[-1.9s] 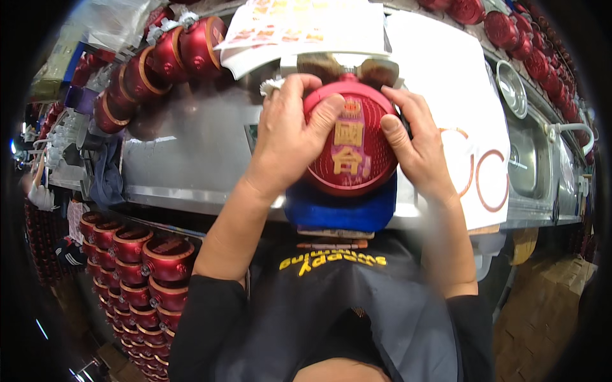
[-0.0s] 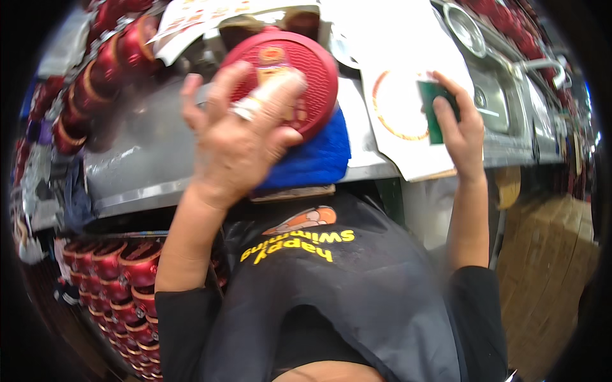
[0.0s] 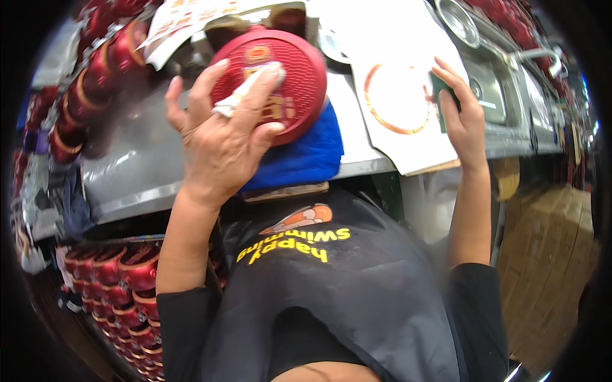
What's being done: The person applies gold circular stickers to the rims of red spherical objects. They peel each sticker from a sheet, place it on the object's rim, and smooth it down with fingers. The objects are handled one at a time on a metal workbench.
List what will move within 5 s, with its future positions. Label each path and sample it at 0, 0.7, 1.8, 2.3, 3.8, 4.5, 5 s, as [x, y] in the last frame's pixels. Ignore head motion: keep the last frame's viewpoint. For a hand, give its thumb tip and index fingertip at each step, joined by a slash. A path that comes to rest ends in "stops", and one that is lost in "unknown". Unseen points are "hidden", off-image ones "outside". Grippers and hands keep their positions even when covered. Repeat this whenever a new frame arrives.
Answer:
gold ring sticker: [397, 98] [378, 111] [410, 47] [393, 124] [255, 39] [256, 40] [250, 41]
green plastic squeegee card: [443, 101] hidden hidden hidden [331, 40] [327, 44] [315, 41]
left hand: [293, 128]/[287, 82] [281, 161]/[281, 132] [308, 132]/[237, 70] [361, 144]/[363, 118] [238, 54]/[224, 64] [241, 50]/[223, 64] [241, 47]/[224, 67]
right hand: [441, 97]/[431, 85] [366, 101]/[356, 97] [429, 14]/[433, 16] [432, 105]/[443, 107] [304, 69]/[292, 40] [303, 73]/[290, 41] [293, 74]/[274, 39]

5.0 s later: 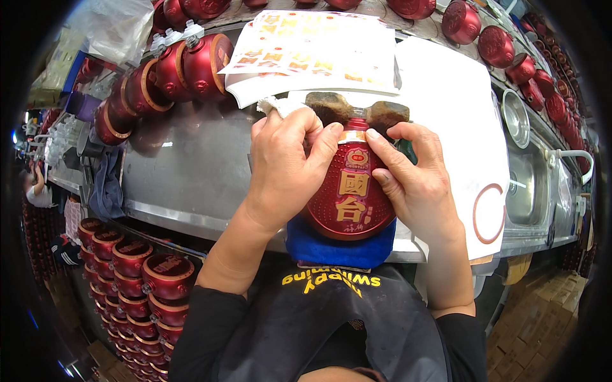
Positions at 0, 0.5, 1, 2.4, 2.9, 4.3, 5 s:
gold ring sticker: [354, 137] [354, 136] [351, 136] [314, 156] [313, 156] [316, 155] [358, 135]
green plastic squeegee card: [405, 150] [404, 151] [402, 151] [383, 139] [384, 140] [382, 140] hidden
left hand: [339, 130]/[317, 144] [337, 128]/[319, 143] [337, 129]/[316, 146] [305, 197]/[299, 206] [311, 202]/[305, 212] [316, 203]/[298, 183] [335, 214]/[325, 148]
right hand: [376, 172]/[372, 135] [373, 175]/[374, 138] [373, 173]/[369, 137] [358, 169]/[341, 132] [358, 167]/[343, 130] [358, 165]/[342, 130] [410, 158]/[404, 128]

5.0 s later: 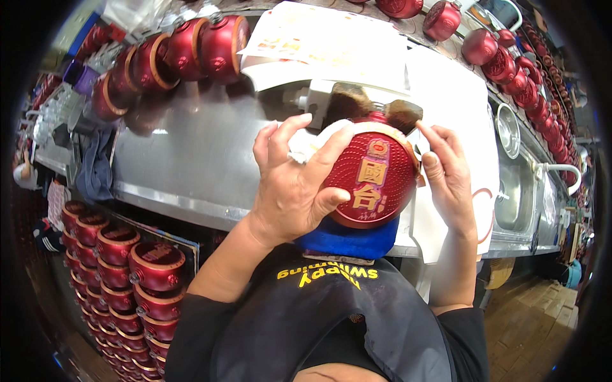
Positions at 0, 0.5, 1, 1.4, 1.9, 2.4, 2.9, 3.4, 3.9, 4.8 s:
gold ring sticker: [377, 128] [408, 159] [415, 165] [408, 170] [410, 196] [399, 149] [402, 163] [408, 178] [373, 158] [356, 171]
green plastic squeegee card: hidden hidden hidden hidden hidden [426, 191] [426, 178] [433, 187] [419, 194] hidden
left hand: [355, 201]/[345, 137] [393, 175]/[408, 131] [395, 171]/[407, 127] [385, 171]/[404, 137] [403, 194]/[416, 153] [393, 245]/[394, 203] [396, 192]/[394, 136] [405, 218]/[411, 168] [385, 237]/[389, 211] [314, 213]/[303, 209]
right hand: [420, 155]/[415, 127] [410, 198]/[415, 188] [418, 208]/[416, 206] [412, 207]/[407, 213] [408, 272]/[406, 265] [410, 202]/[411, 171] [414, 190]/[412, 158] [416, 199]/[425, 167] [398, 209]/[405, 175] [389, 239]/[379, 209]

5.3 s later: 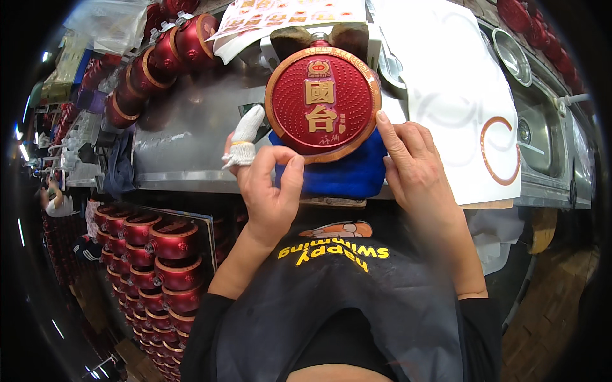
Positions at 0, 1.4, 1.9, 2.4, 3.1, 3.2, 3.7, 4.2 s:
gold ring sticker: [322, 105] [331, 102] [330, 101] [330, 100] [335, 99] [327, 101] [336, 99] [337, 98]
left hand: [295, 158]/[289, 159] [303, 142]/[291, 149] [299, 138]/[286, 139] [329, 149]/[267, 99] [302, 136]/[277, 96] [303, 136]/[277, 95] [308, 138]/[278, 93] [308, 136]/[280, 92]
right hand: [395, 163]/[375, 114] [391, 176]/[353, 147] [393, 179]/[354, 148] [393, 178]/[355, 146] [401, 175]/[362, 143] unknown

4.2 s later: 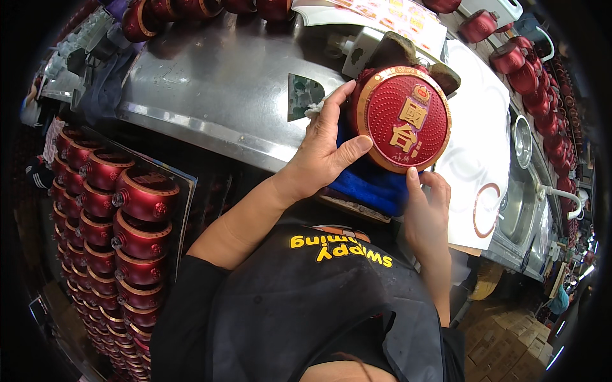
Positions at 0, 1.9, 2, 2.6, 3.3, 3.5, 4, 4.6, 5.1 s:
green plastic squeegee card: hidden hidden hidden hidden hidden hidden [431, 190] [450, 193] [463, 195]
left hand: [373, 142]/[352, 85] [349, 165]/[353, 138] [349, 166]/[354, 140] [358, 134]/[347, 131] [359, 136]/[345, 127] [375, 149]/[340, 107] [378, 170]/[340, 89] [371, 205]/[365, 138] [429, 168]/[447, 128]
right hand: [417, 204]/[405, 165] [416, 204]/[407, 164] [416, 204]/[406, 164] [410, 196]/[406, 169] [408, 193]/[403, 170] [413, 208]/[399, 172] [414, 203]/[413, 163] [424, 192]/[444, 159] [463, 196]/[472, 181]

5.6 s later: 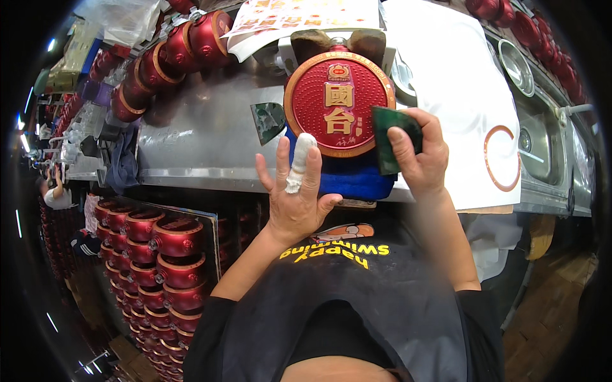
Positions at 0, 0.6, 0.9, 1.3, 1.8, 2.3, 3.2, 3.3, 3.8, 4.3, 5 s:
green plastic squeegee card: [395, 138] [419, 118] [415, 119] [327, 156] [351, 73] [410, 120] [434, 141] [427, 141] [423, 138] [424, 143] [433, 141]
left hand: [340, 200]/[316, 148] [381, 113]/[386, 70] [349, 169]/[316, 99] [338, 158]/[288, 104] [340, 163]/[292, 105] [330, 145]/[288, 98] [366, 184]/[371, 136] [351, 170]/[341, 113] [344, 150]/[332, 99] [313, 167]/[312, 133] [231, 85]/[226, 88]
right hand: [389, 129]/[401, 111] [418, 105]/[418, 95] [411, 106]/[414, 95] [337, 158]/[336, 156] [331, 61]/[347, 49] [399, 107]/[415, 101] [435, 131]/[437, 127] [427, 131]/[429, 124] [423, 126]/[425, 121] [422, 131]/[424, 124] [440, 130]/[439, 123]

